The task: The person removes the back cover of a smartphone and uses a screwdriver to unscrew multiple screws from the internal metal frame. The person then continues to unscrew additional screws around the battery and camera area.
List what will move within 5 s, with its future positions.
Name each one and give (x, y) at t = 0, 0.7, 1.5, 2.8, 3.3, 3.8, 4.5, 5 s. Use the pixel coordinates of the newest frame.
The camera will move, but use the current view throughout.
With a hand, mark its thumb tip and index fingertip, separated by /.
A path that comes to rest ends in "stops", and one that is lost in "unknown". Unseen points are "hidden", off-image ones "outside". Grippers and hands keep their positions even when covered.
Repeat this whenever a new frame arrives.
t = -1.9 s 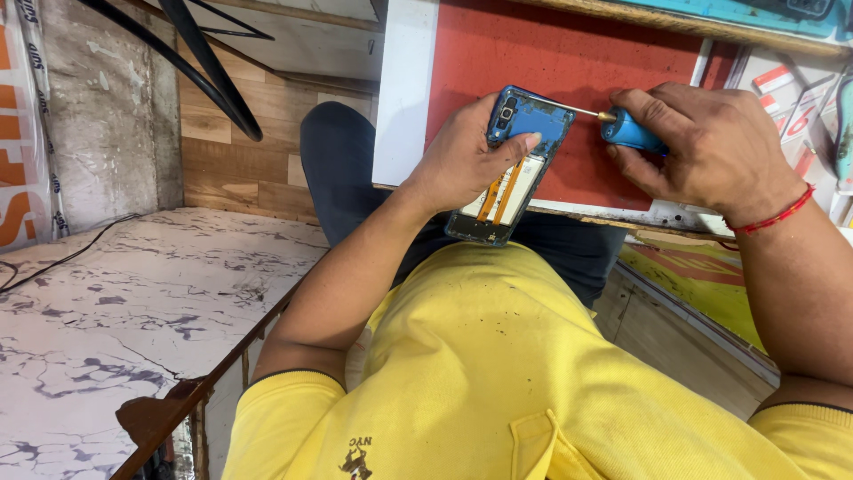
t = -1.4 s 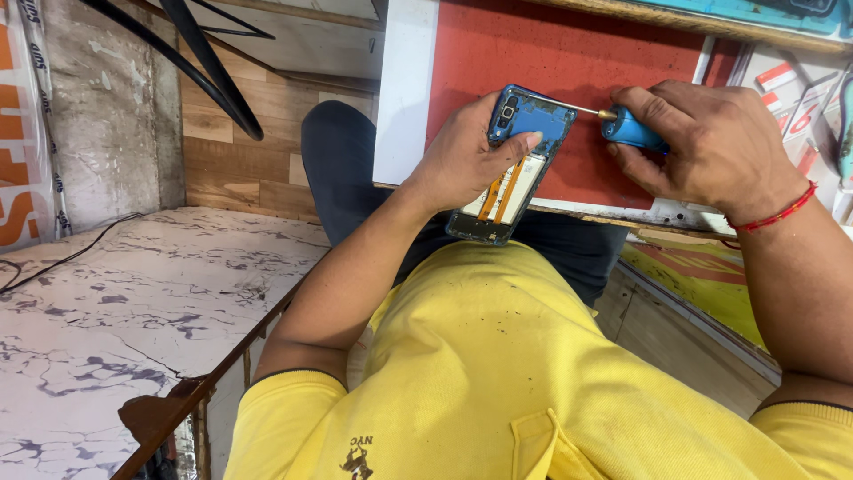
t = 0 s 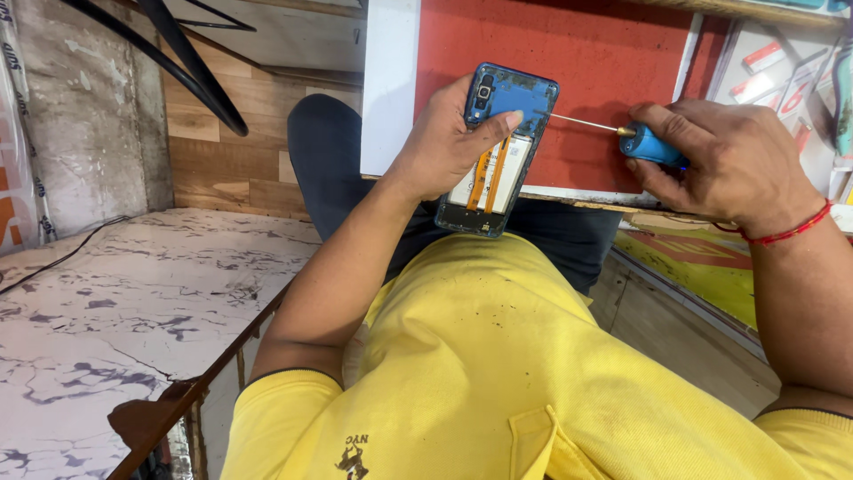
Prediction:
blue smartphone with exposed battery: (497, 152) (498, 149) (498, 148) (497, 96) (497, 96) (497, 92) (496, 94) (491, 89)
blue electric screwdriver tool: (646, 144) (654, 148) (650, 159) (628, 146) (627, 152) (627, 150) (625, 157) (621, 160)
left hand: (521, 118)/(519, 105) (518, 115)/(518, 100) (523, 114)/(521, 104) (516, 58)/(514, 52) (514, 58)/(513, 56) (510, 51)/(511, 62) (510, 55)/(511, 55) (504, 48)/(503, 32)
right hand: (642, 157)/(642, 115) (643, 162)/(646, 118) (641, 170)/(643, 131) (616, 160)/(615, 116) (620, 165)/(618, 120) (621, 162)/(620, 120) (615, 168)/(617, 124) (610, 170)/(609, 135)

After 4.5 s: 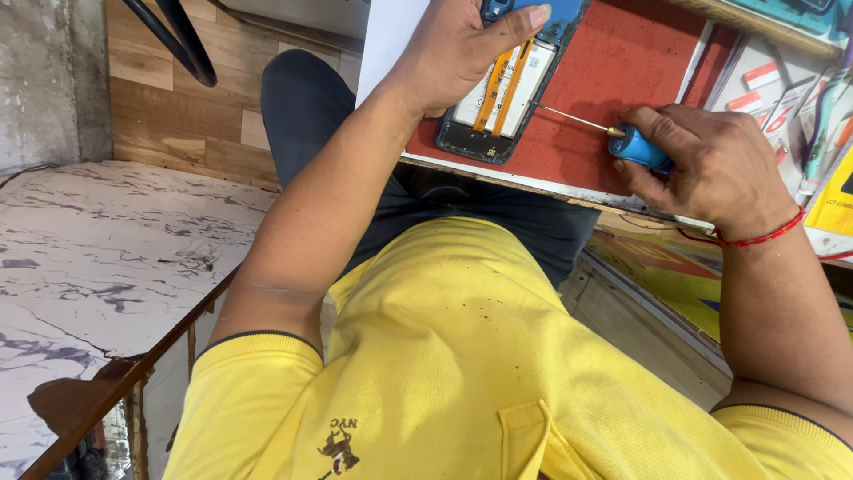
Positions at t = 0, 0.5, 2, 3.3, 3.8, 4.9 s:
left hand: (540, 20)/(536, 24) (534, 11)/outside (540, 10)/outside stops

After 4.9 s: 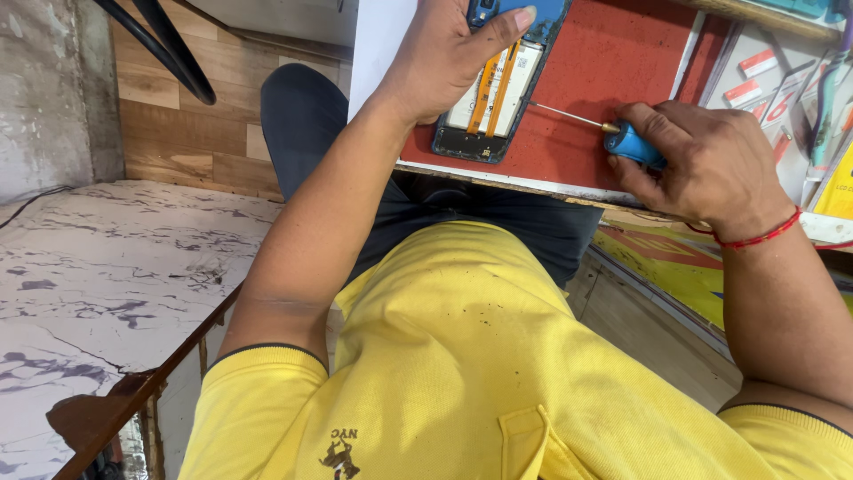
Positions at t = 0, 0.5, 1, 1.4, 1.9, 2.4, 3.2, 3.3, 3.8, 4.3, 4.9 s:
blue smartphone with exposed battery: (503, 64) (504, 66) (506, 69) (498, 71) (498, 65) (493, 51) (466, 44) (449, 27) outside outside outside
blue electric screwdriver tool: (633, 145) (631, 146) (642, 125) (616, 161) (613, 172) (602, 168) (595, 158) (619, 153) (597, 132) (651, 108) (617, 101)
left hand: (527, 22)/(523, 7) (529, 23)/(525, 12) (525, 23)/(523, 4) (522, 25)/(520, 15) (513, 17)/(521, 29) (491, 14)/(512, 19) outside outside outside outside outside
right hand: (619, 155)/(628, 107) (620, 157)/(626, 112) (629, 137)/(635, 95) (607, 171)/(609, 134) (608, 182)/(609, 144) (595, 185)/(597, 143) (594, 170)/(591, 132) (612, 167)/(612, 127) (577, 121)/(599, 64) (674, 81)/(654, 32) (602, 105)/(615, 74)

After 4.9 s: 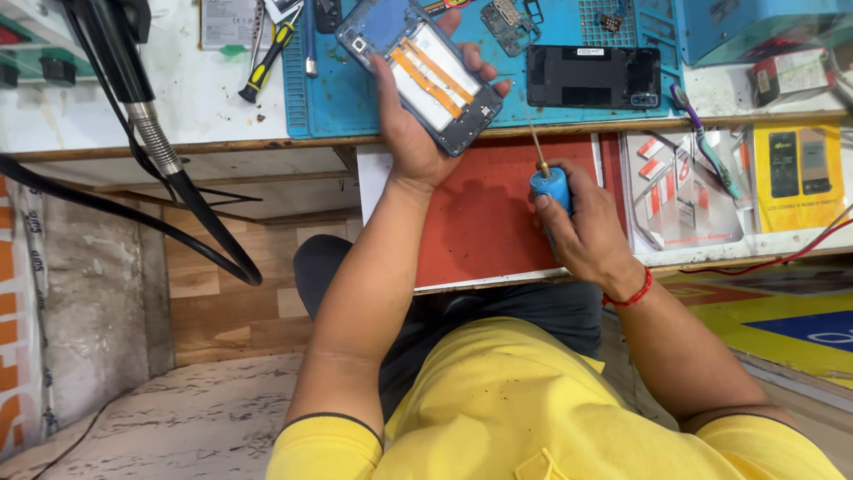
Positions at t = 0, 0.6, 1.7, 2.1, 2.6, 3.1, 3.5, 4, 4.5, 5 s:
blue smartphone with exposed battery: (418, 69) (419, 77) (431, 82) (435, 93) (432, 88) (424, 81) (442, 112) (417, 188) (423, 201) (423, 204)
blue electric screwdriver tool: (550, 191) (533, 204) (535, 201) (535, 199) (519, 209) (534, 205) (552, 240) (540, 303) (526, 315) (521, 319)
left hand: (368, 59)/(454, 13) (371, 64)/(456, 40) (377, 62)/(459, 61) (385, 64)/(458, 60) (380, 61)/(452, 58) (364, 60)/(448, 55) (375, 99)/(474, 71) (355, 191)/(444, 150) (369, 198)/(450, 160) (368, 202)/(451, 166)
right hand: (540, 197)/(543, 173) (521, 211)/(526, 180) (519, 208)/(523, 180) (521, 206)/(524, 174) (505, 219)/(506, 188) (520, 213)/(522, 185) (537, 252)/(537, 217) (528, 315)/(526, 276) (513, 323)/(514, 286) (510, 331)/(509, 292)

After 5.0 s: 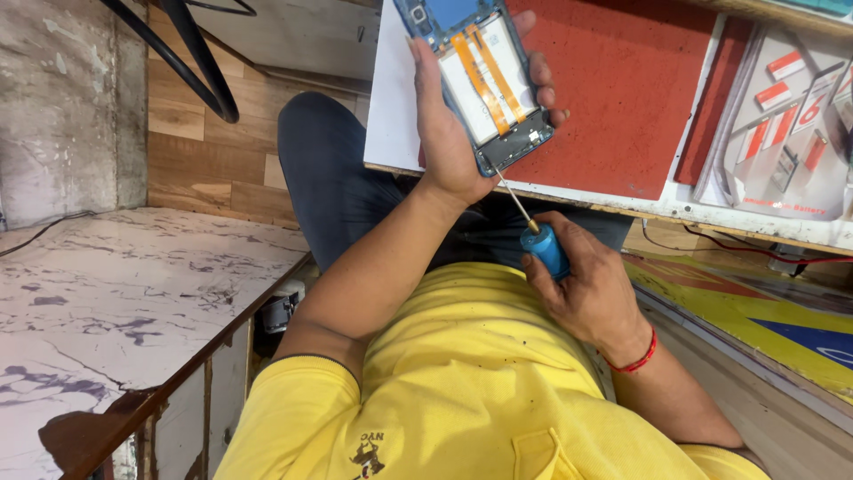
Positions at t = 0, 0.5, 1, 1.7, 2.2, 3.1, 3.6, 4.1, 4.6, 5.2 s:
blue smartphone with exposed battery: (475, 69) (489, 69) (485, 68) (493, 58) (477, 54) (475, 63) stops
blue electric screwdriver tool: (544, 248) (540, 248) (546, 245) (555, 244) (541, 244) (545, 254) (535, 230) (537, 233) (535, 229) (529, 230)
left hand: (404, 45)/(527, 25) (412, 35)/(545, 23) (400, 50)/(538, 19) (403, 33)/(544, 10) (384, 44)/(527, 8) (378, 51)/(525, 9) (385, 50)/(530, 8) (386, 53)/(528, 8) (386, 53)/(529, 8) (386, 55)/(523, 14)
right hand: (526, 258)/(539, 215) (523, 260)/(534, 218) (528, 255)/(540, 211) (538, 255)/(552, 211) (523, 253)/(535, 210) (528, 266)/(535, 222) (516, 243)/(527, 200) (518, 244)/(528, 203) (516, 241)/(529, 199) (510, 240)/(521, 198)

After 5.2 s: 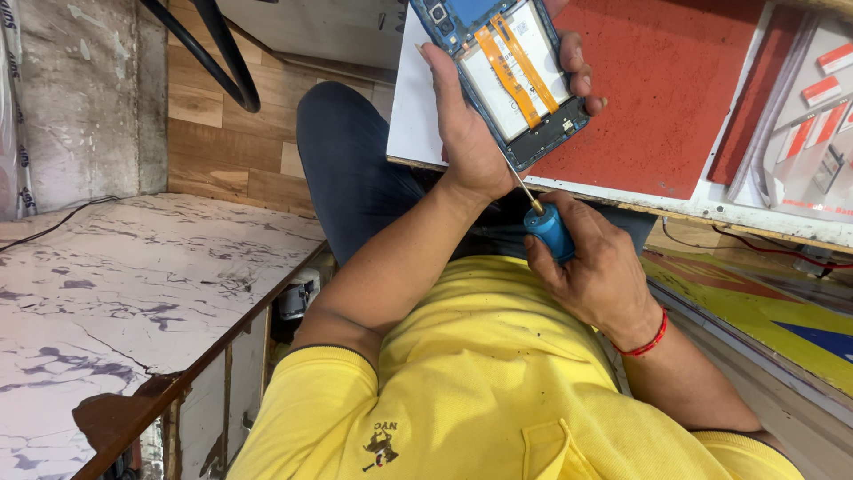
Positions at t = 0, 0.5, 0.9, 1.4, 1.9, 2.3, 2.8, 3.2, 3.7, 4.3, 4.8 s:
blue smartphone with exposed battery: (501, 63) (544, 57) (530, 66) (535, 69) (536, 70) (537, 63) (541, 63) (542, 64) (544, 67) (546, 69) (549, 71)
blue electric screwdriver tool: (549, 229) (625, 219) (645, 103) (624, 103) (622, 106) (618, 113) (625, 101) (623, 105) (615, 120) (606, 139) (642, 88)
left hand: (411, 51)/(552, 10) (470, 6)/(590, 17) outside/(581, 24) outside/(587, 28) outside/(590, 27) outside/(590, 24) outside/(590, 33) outside/(593, 27) outside/(594, 31) outside/(596, 37) outside/(600, 38)
right hand: (529, 239)/(541, 197) (604, 232)/(620, 178) (629, 122)/(646, 59) (607, 126)/(624, 66) (605, 124)/(620, 67) (605, 130)/(619, 77) (610, 119)/(625, 65) (608, 124)/(624, 69) (605, 138)/(614, 83) (596, 160)/(601, 100) (621, 103)/(646, 45)

